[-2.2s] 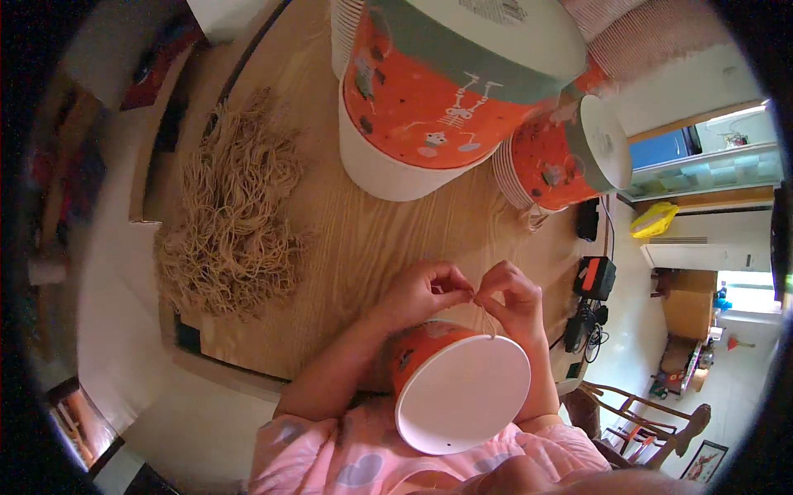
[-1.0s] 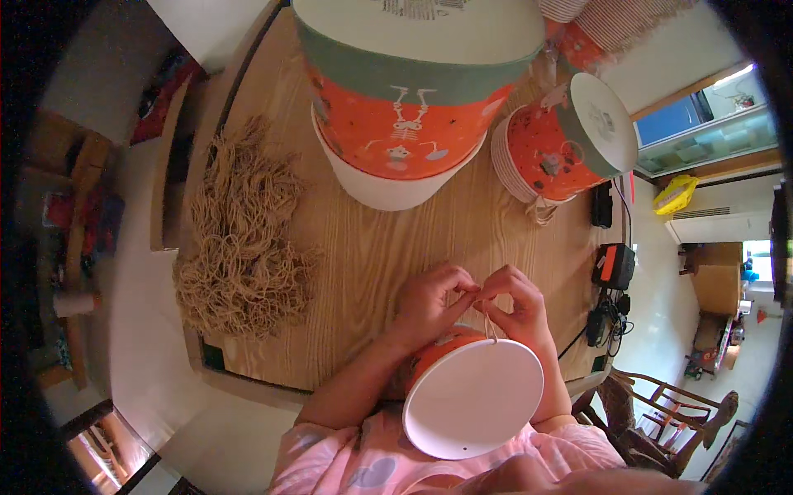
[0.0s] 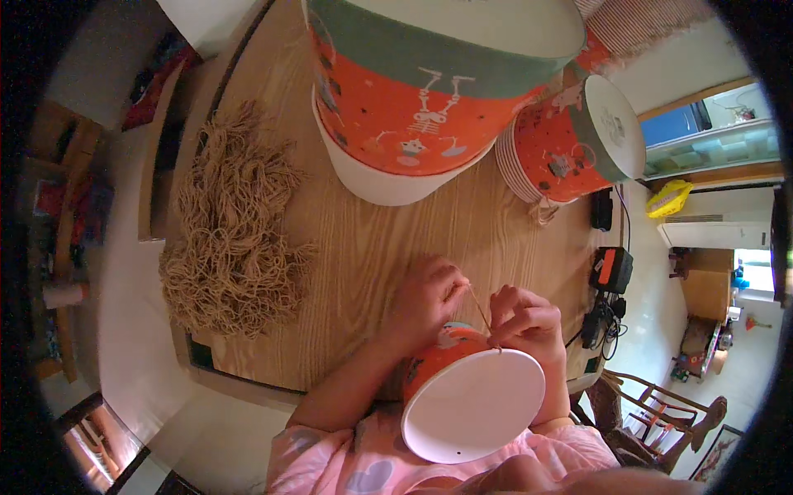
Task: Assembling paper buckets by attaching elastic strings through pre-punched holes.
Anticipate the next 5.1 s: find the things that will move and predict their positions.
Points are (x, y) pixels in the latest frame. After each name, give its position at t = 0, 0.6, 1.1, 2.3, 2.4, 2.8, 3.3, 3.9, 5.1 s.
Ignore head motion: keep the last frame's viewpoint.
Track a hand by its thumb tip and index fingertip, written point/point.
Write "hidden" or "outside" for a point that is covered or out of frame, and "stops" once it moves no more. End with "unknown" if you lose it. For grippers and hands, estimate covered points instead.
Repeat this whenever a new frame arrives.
orange paper bucket with white interior: (471, 396) (472, 401) (472, 400) (469, 402) (468, 401) (473, 402) (513, 383) (505, 381) (510, 388)
tan elastic string: (480, 309) (485, 327) (489, 336) (486, 344) (488, 344) (490, 315) (456, 300) outside (481, 459)
left hand: (466, 289)/(460, 286) (480, 336)/(481, 318) (479, 340)/(478, 329) (476, 340)/(474, 332) (477, 341)/(474, 332) (476, 310)/(475, 300) (327, 281)/(319, 280) unknown
right hand: (489, 343)/(497, 337) (493, 352)/(496, 342) (494, 347)/(496, 336) (492, 349)/(500, 342) (493, 347)/(498, 342) (522, 345)/(520, 342) (566, 360)/(562, 352) (551, 352)/(549, 345) (551, 332)/(556, 322)

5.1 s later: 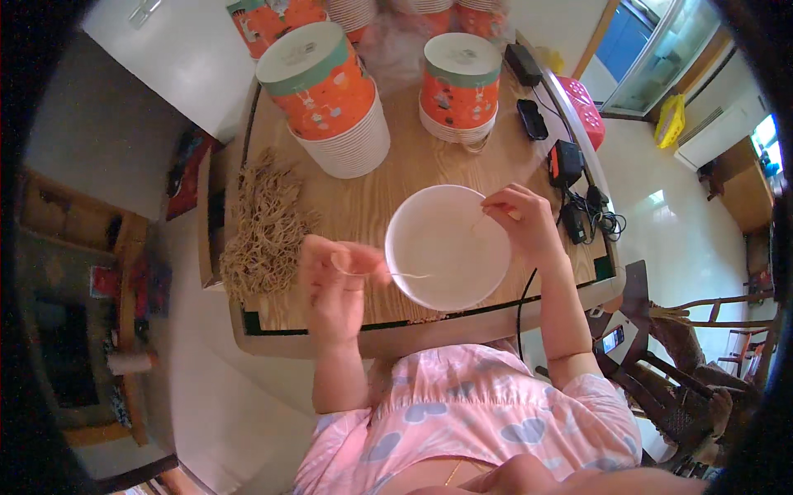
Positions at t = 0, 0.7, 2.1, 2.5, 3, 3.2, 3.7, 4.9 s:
orange paper bucket with white interior: (447, 247) (450, 250) (468, 289) (468, 284) (468, 284) (468, 284) (468, 291) (461, 267)
tan elastic string: (399, 275) (380, 270) (472, 234) (468, 210) (469, 245) (446, 244) (479, 267) (463, 257)
left hand: (337, 260)/(344, 255) (334, 263)/(335, 259) (462, 231)/(464, 223) (456, 213)/(463, 188) (461, 258)/(467, 235) (442, 292)/(443, 271) (441, 358)/(442, 346) (443, 340)/(435, 327)
right hand: (492, 212)/(489, 201) (491, 207)/(488, 215) (482, 242)/(482, 240) (508, 222)/(507, 217) (463, 285)/(464, 267) (469, 308)/(471, 300) (471, 325)/(473, 322) (469, 316)/(461, 286)

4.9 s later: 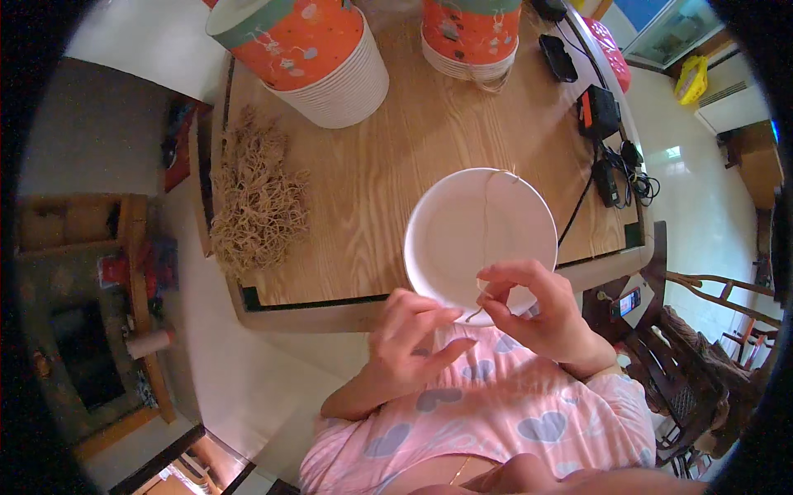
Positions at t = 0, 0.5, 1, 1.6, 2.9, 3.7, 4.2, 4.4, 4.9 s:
orange paper bucket with white interior: (481, 245) (480, 241) (480, 242) (480, 244) (480, 245) (471, 240) (477, 202) (465, 215) (471, 233)
tan elastic string: (484, 233) (483, 234) (484, 236) (497, 231) (487, 235) (478, 235) (445, 156) (458, 169) (485, 219)
left hand: (458, 327)/(449, 315) (450, 312)/(448, 307) (445, 317)/(444, 310) (427, 321)/(420, 315) (443, 324)/(435, 311) (429, 314)/(425, 299) (400, 166)/(403, 164) (407, 140)/(413, 140) (446, 139)/(450, 139)
right hand: (490, 305)/(482, 272) (470, 319)/(457, 293) (468, 319)/(467, 310) (466, 310)/(473, 304) (457, 316)/(463, 310) (445, 325)/(432, 314) (496, 141)/(491, 123) (517, 174)/(516, 158) (463, 148)/(460, 152)

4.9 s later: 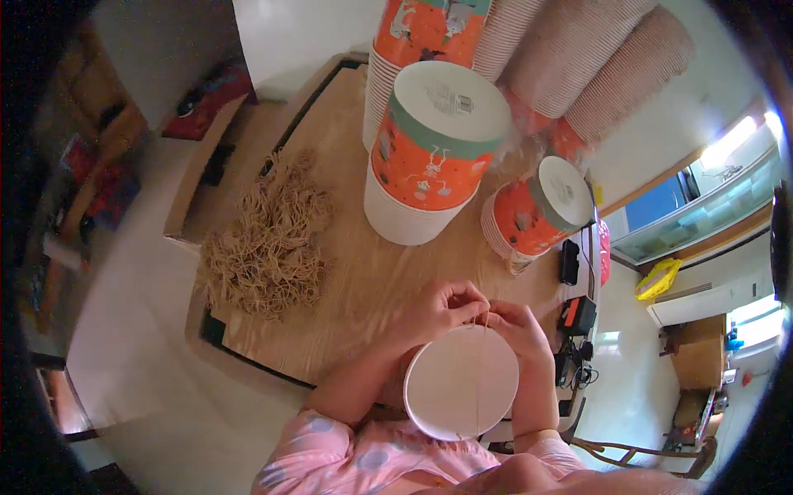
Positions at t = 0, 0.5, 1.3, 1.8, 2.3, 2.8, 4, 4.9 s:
orange paper bucket with white interior: (460, 381) (455, 383) (462, 386) (454, 391) (453, 388) (451, 388) (445, 391) (445, 391)
tan elastic string: (478, 376) (472, 365) (462, 322) (423, 366) (424, 368) (422, 371) (417, 378) (421, 378)
left hand: (482, 309)/(484, 309) (473, 304)/(472, 301) (462, 322)/(457, 313) (466, 336)/(462, 337) (463, 334)/(455, 336) (458, 334)/(449, 334) (459, 328)/(460, 332) (462, 334)/(466, 338)
right hand: (484, 316)/(477, 316) (469, 321)/(464, 319) (463, 324)/(464, 319) (500, 284)/(498, 285) (455, 305)/(467, 321) (477, 311)/(478, 313) (474, 328)/(474, 322) (474, 325)/(470, 315)

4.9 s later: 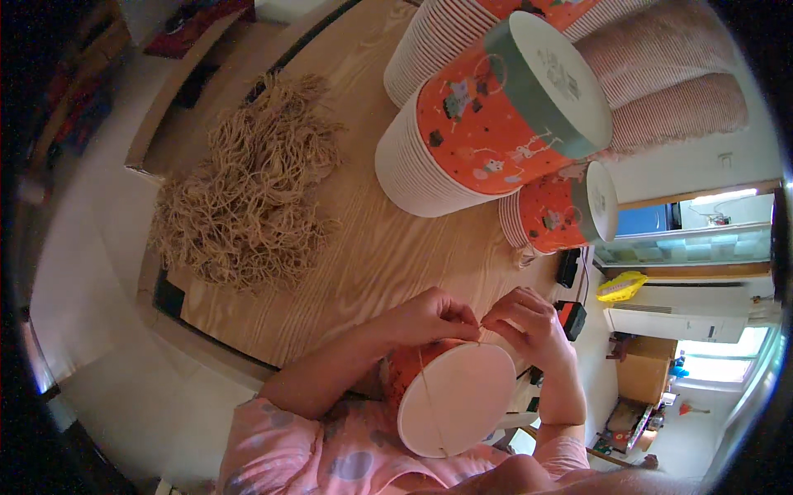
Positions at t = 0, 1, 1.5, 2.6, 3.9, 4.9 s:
tan elastic string: (424, 377) (443, 368) (447, 371) (447, 371) (444, 375) (450, 371)
left hand: (476, 335)/(475, 336) (465, 334)/(477, 330) (474, 334)/(471, 325) (475, 324)/(476, 329) (473, 316)/(475, 324) (469, 326)/(471, 324)
right hand: (491, 326)/(490, 316) (488, 321)/(488, 316) (488, 331)/(491, 327) (481, 339)/(490, 332) (481, 336)/(486, 328) (485, 329)/(484, 322)

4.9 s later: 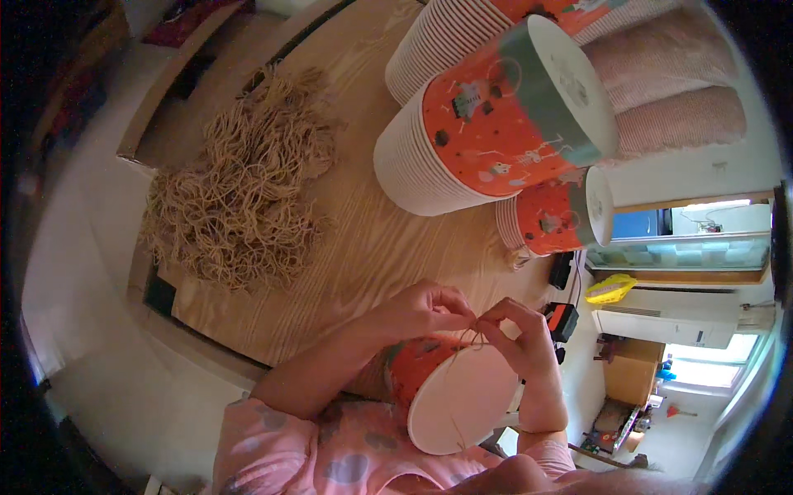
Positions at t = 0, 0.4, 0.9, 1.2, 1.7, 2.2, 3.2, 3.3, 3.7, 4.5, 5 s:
right hand: (482, 329)/(481, 322) (481, 326)/(480, 322) (478, 321)/(476, 304) (479, 327)/(474, 317) (474, 338)/(479, 325) (474, 335)/(483, 320) (476, 337)/(486, 322) (476, 337)/(486, 322) (480, 337)/(489, 325) (480, 337)/(487, 325) (469, 332)/(471, 326)

